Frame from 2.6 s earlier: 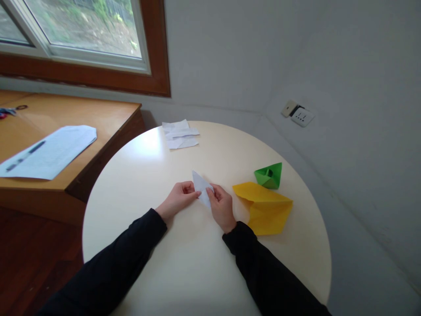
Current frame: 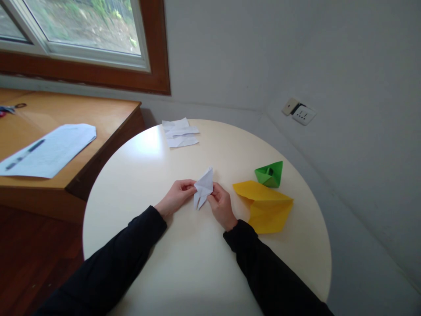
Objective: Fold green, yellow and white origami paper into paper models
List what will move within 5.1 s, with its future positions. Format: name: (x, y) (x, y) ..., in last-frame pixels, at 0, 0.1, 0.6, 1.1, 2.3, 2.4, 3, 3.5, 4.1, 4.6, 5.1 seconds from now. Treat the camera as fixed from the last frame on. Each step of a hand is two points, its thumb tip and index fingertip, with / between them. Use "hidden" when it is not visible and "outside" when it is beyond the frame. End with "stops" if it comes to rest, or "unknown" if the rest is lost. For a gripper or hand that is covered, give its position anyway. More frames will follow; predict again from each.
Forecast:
white origami paper: (203, 188) (203, 187) (203, 184) (201, 180) (197, 181) (197, 181) (201, 181) (203, 180) (203, 180) (202, 179) (199, 178)
left hand: (202, 189)/(203, 188) (201, 188)/(202, 188) (198, 187)/(200, 188) (197, 190)/(201, 188) (193, 186)/(194, 188) (194, 185)/(194, 187) (190, 182)/(192, 183) (189, 180)/(191, 182) (188, 177)/(189, 181) (184, 174)/(186, 172) (183, 171)/(182, 168)
right hand: (206, 195)/(203, 187) (205, 195)/(202, 187) (203, 191)/(202, 184) (203, 192)/(199, 181) (206, 195)/(197, 182) (205, 193)/(197, 182) (211, 187)/(206, 185) (213, 184)/(208, 186) (215, 182)/(210, 188) stops

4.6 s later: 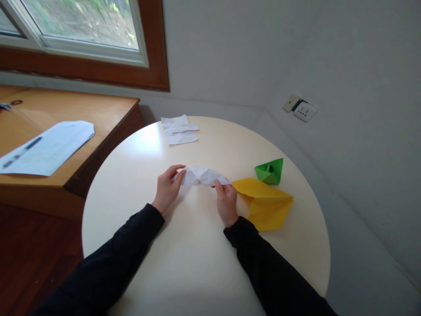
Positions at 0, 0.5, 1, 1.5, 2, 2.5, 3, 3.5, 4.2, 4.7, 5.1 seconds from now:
white origami paper: (202, 176) (199, 176) (196, 175) (196, 174) (194, 174) (193, 175) (197, 170) (193, 169) (187, 176) (185, 177) (185, 180)
left hand: (184, 171)/(186, 169) (182, 168)/(181, 166) (179, 165)/(178, 164) (178, 165)/(176, 163) (177, 164)/(174, 162) (174, 162)/(172, 161) (168, 162)/(168, 163) (165, 158)/(169, 160) (177, 172)/(169, 155) (177, 179)/(170, 154) (178, 184)/(173, 153)
right hand: (216, 179)/(211, 183) (216, 180)/(211, 183) (216, 180)/(213, 185) (216, 181)/(214, 187) (215, 180)/(213, 187) (216, 181)/(215, 188) (220, 179)/(217, 185) (211, 187)/(207, 180) (208, 187)/(202, 177) (199, 190)/(200, 176) (196, 193)/(197, 177)

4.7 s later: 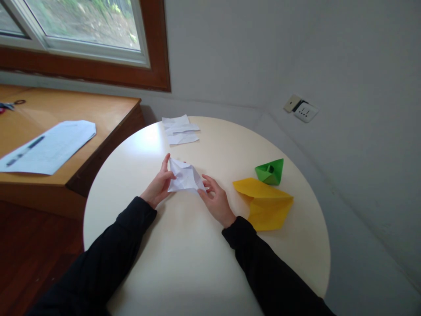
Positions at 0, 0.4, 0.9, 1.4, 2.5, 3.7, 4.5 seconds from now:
white origami paper: (185, 176) (185, 180) (187, 180) (188, 182) (197, 186) (198, 185) (194, 182)
left hand: (178, 179)/(171, 154) (178, 184)/(174, 152) (181, 185)/(176, 153) (183, 185)/(175, 154) (188, 185)/(181, 156) (191, 182)/(185, 158) (186, 180)/(188, 164)
right hand: (199, 190)/(201, 175) (196, 192)/(197, 177) (200, 192)/(200, 175) (195, 194)/(204, 172) (212, 183)/(211, 175) (212, 182)/(215, 173) (213, 182)/(217, 172)

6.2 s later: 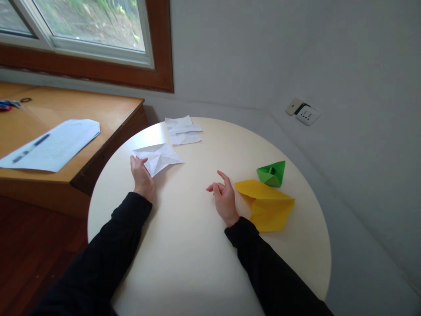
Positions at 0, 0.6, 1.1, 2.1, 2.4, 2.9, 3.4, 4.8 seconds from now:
yellow origami paper: (267, 205) (267, 205) (267, 205) (267, 205) (267, 205) (272, 203) (272, 206) (204, 183)
left hand: (146, 159)/(133, 149) (168, 170)/(174, 162) (169, 176)/(177, 170) (179, 177)/(185, 174) (179, 178)/(186, 176) (180, 178)/(186, 177) (180, 178)/(186, 177) (185, 173)/(182, 162)
right hand: (214, 183)/(217, 172) (213, 183)/(216, 172) (213, 184)/(215, 172) (249, 199)/(254, 185) (256, 199)/(257, 189) (256, 204)/(268, 185) (262, 210)/(270, 195) (215, 176)/(209, 176)

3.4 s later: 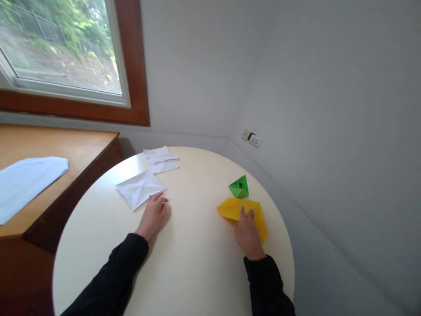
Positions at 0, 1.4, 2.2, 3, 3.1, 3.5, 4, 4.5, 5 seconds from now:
yellow origami paper: (245, 216) (186, 206) (185, 203) (189, 205) (190, 207) (189, 211) (185, 197) stops
left hand: (164, 205)/(169, 203) (169, 199)/(165, 189) (165, 208)/(161, 182) unknown
right hand: (238, 221)/(242, 206) (195, 197)/(190, 198) (197, 193)/(189, 194) (197, 193)/(190, 192) (198, 194)/(189, 194) (196, 201)/(187, 201) (202, 190)/(195, 190) stops

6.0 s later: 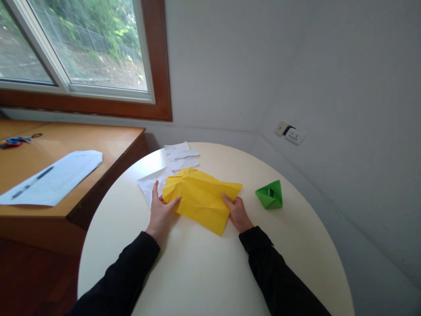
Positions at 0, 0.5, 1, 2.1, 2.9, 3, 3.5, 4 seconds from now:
yellow origami paper: (201, 198) (200, 200) (200, 203) (193, 199) (191, 196) (191, 195) (192, 198) (193, 218)
left hand: (181, 197)/(159, 180) (175, 192)/(166, 184) (171, 191)/(168, 186) (157, 189)/(161, 191) (154, 187)/(158, 184) (154, 188)/(158, 184) (153, 188)/(157, 187) (158, 188)/(161, 190)
right hand: (221, 194)/(219, 192) (221, 195)/(218, 192) (221, 196)/(217, 192) (220, 197)/(216, 192) (226, 190)/(226, 188) (229, 189)/(231, 191) (239, 190)/(240, 195) (235, 190)/(237, 196)

